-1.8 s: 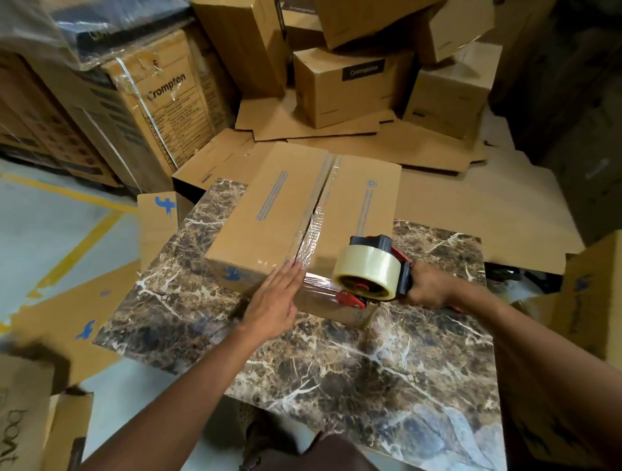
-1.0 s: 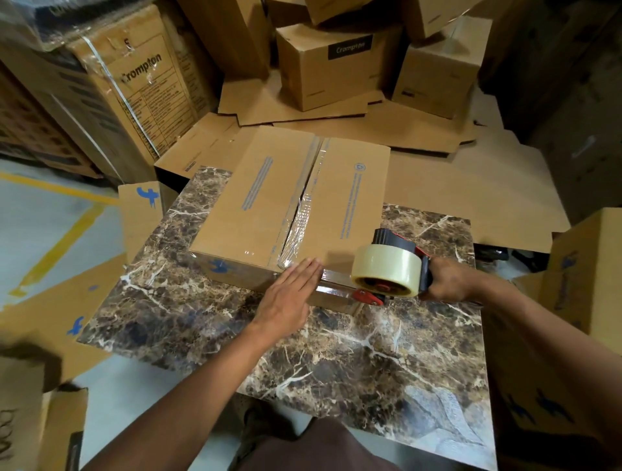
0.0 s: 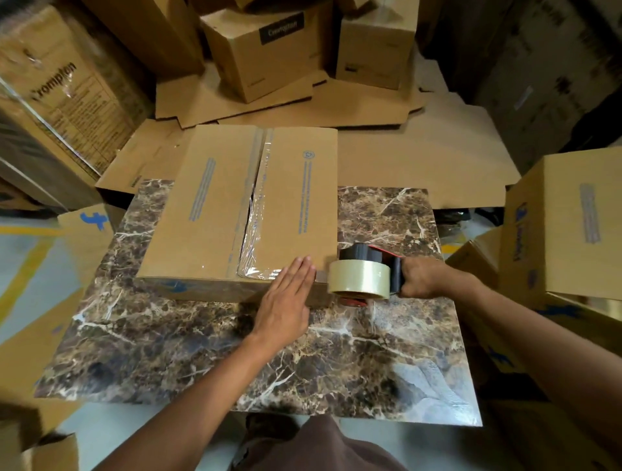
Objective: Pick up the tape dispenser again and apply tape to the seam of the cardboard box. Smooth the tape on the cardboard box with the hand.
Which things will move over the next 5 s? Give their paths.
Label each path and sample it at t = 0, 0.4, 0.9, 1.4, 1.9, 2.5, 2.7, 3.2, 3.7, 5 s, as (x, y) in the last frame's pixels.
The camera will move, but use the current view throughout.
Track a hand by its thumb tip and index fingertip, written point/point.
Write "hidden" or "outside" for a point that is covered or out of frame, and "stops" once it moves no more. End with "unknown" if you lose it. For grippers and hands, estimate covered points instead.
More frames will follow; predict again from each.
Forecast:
red and black tape dispenser with clear tape roll: (365, 275) (369, 281) (386, 298) (394, 285) (408, 292) stops
left hand: (303, 302)/(309, 263) (315, 289)/(316, 262) (346, 278)/(349, 277) (356, 280)/(358, 282) (360, 275)/(361, 280) (360, 275)/(360, 277) (375, 274)/(366, 274) (331, 265)/(335, 252) (312, 255)/(319, 233) (302, 288)/(297, 238)
right hand: (397, 289)/(404, 283) (394, 296)/(398, 289) (419, 306)/(431, 304) (416, 315)/(414, 305) (385, 310)/(393, 319) (342, 283)/(340, 284) (339, 281)/(343, 288) (337, 278)/(332, 291) (352, 239)/(343, 229) (294, 281)/(306, 242)

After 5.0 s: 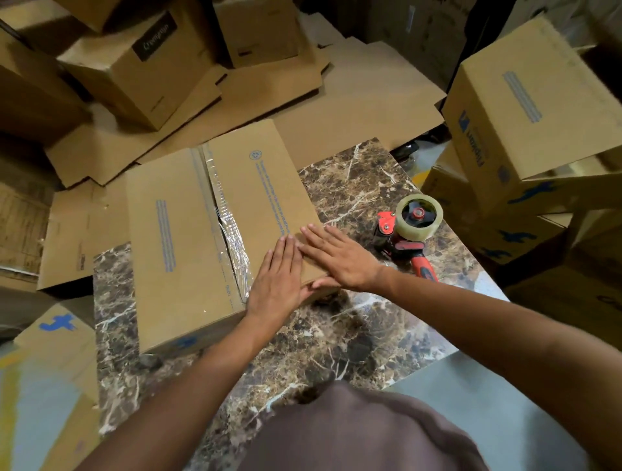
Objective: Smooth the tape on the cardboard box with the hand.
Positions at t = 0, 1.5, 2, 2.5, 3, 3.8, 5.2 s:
left hand: (322, 284)/(292, 240) (306, 282)/(281, 245) (306, 286)/(283, 249) (259, 304)/(245, 259) (254, 312)/(233, 260) (237, 330)/(213, 273) (123, 318)/(132, 299)
right hand: (311, 281)/(302, 239) (328, 235)/(333, 227) (334, 241)/(330, 239) (281, 293)/(277, 253) (263, 290)/(270, 246) (239, 310)/(242, 265) (207, 322)/(202, 280)

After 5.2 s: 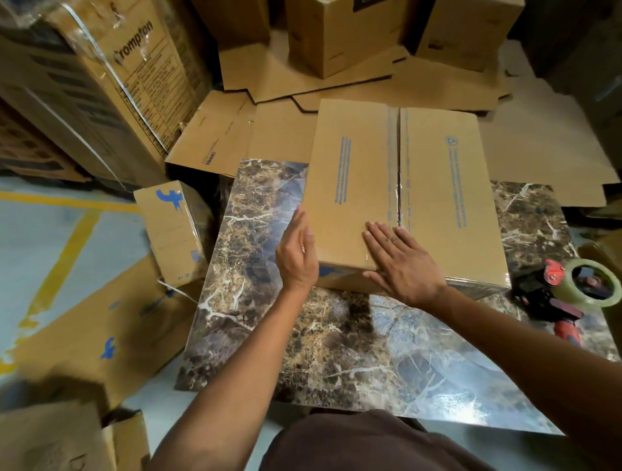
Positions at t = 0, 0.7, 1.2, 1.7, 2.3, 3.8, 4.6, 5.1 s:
brown cardboard box with taped centre seam: (399, 194) (399, 194) (396, 196) (390, 234) (380, 261) (364, 209) (369, 203) (389, 208)
left hand: (305, 224)/(304, 211) (265, 226)/(273, 222) (374, 234)/(350, 204) (360, 240)/(348, 227) (355, 237)/(338, 215) (251, 227)/(247, 217) (318, 233)/(310, 211) (377, 269)/(363, 244)
right hand: (364, 268)/(370, 230) (368, 257)/(386, 213) (406, 238)/(431, 214) (425, 246)/(436, 265) (378, 248)/(393, 238) (292, 215)/(300, 194) (343, 253)/(369, 224) (419, 268)/(427, 248)

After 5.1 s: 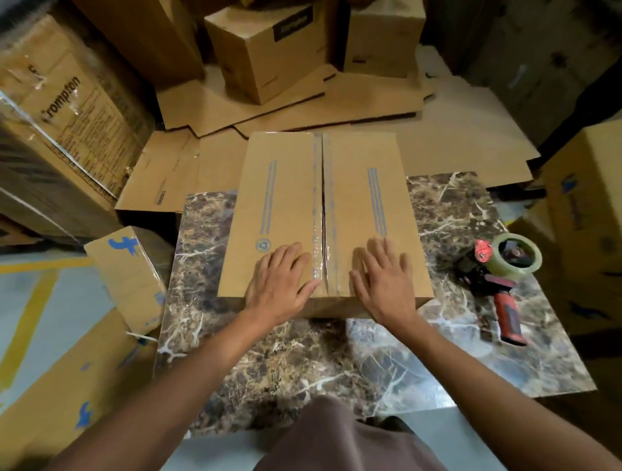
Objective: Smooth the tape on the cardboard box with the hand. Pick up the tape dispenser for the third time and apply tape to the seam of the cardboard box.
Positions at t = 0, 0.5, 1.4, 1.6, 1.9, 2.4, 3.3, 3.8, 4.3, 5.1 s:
red and black tape dispenser with clear tape roll: (502, 274) (502, 274) (500, 267) (497, 263) (499, 227) (387, 202) (254, 227) (256, 243) (267, 256) (293, 261)
brown cardboard box with taped centre seam: (324, 218) (337, 216) stops
left hand: (317, 278)/(303, 257) (390, 249)/(377, 233) (430, 247)/(414, 230) (432, 244)/(416, 227) (422, 230)/(411, 222) (351, 232)/(372, 234) (252, 276)/(263, 269) (225, 281)/(235, 279) (232, 294)/(232, 283) (224, 294)/(226, 291)
right hand: (356, 270)/(363, 250) (459, 255)/(462, 248) (487, 291)/(485, 291) (491, 289)/(490, 289) (499, 260)/(512, 265) (421, 236)/(441, 235) (288, 260)/(310, 250) (288, 270)/(307, 262) (285, 286)/(310, 275) (309, 283)/(332, 275)

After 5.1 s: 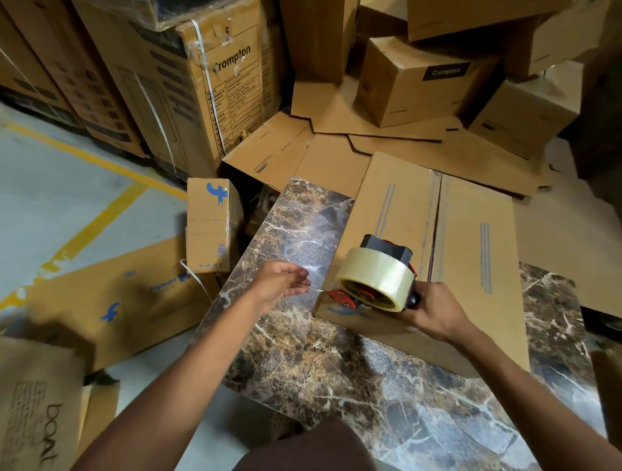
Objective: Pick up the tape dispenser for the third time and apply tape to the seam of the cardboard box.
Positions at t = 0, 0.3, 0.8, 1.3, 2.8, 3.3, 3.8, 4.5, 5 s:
red and black tape dispenser with clear tape roll: (377, 279) (374, 277) (373, 275) (376, 277) (465, 308) (511, 319) (514, 323) (549, 340) (521, 336)
left hand: (307, 276)/(307, 275) (314, 291)/(317, 289) (336, 257)/(334, 255) (348, 255)/(351, 257) (408, 337)/(418, 296) (404, 338)/(418, 296) (449, 348)/(463, 310) (470, 350)/(487, 311) (436, 338)/(454, 308)
right hand: (388, 306)/(413, 310) (387, 304)/(408, 304) (385, 307)/(404, 307) (391, 307)/(400, 306) (490, 331)/(505, 335) (519, 350)/(529, 345) (536, 344)/(552, 347) (574, 361)/(596, 366) (536, 358)/(563, 368)

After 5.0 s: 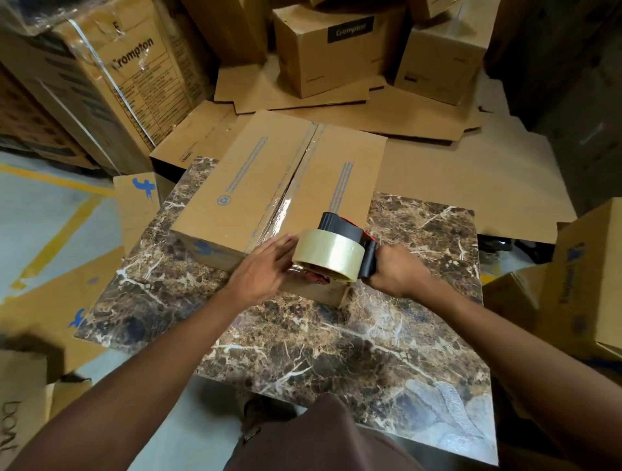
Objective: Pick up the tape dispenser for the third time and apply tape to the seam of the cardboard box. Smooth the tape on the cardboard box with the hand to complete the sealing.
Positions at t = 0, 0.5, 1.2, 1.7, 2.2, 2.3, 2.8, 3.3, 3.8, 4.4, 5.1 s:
red and black tape dispenser with clear tape roll: (335, 252) (372, 262) (386, 285) (402, 305) (398, 300) (397, 295) (422, 298) (444, 316) (439, 315) stops
left hand: (288, 272)/(299, 241) (308, 281)/(302, 237) (321, 296)/(334, 244) (354, 268)/(359, 258) (360, 278)/(367, 283) (356, 273)/(360, 281) (376, 280)/(376, 287) (376, 282)/(368, 286) (376, 280)/(372, 283) (352, 262)/(362, 251) (328, 248)/(345, 232)
right hand: (366, 272)/(378, 275) (393, 283)/(408, 283) (415, 302)/(430, 302) (431, 314)/(453, 320) (433, 314)/(445, 314) (431, 313)/(442, 312) (412, 333)/(419, 332) (431, 317)/(449, 344) (359, 282)/(358, 283) (354, 288)/(353, 287) (361, 245)/(367, 236)

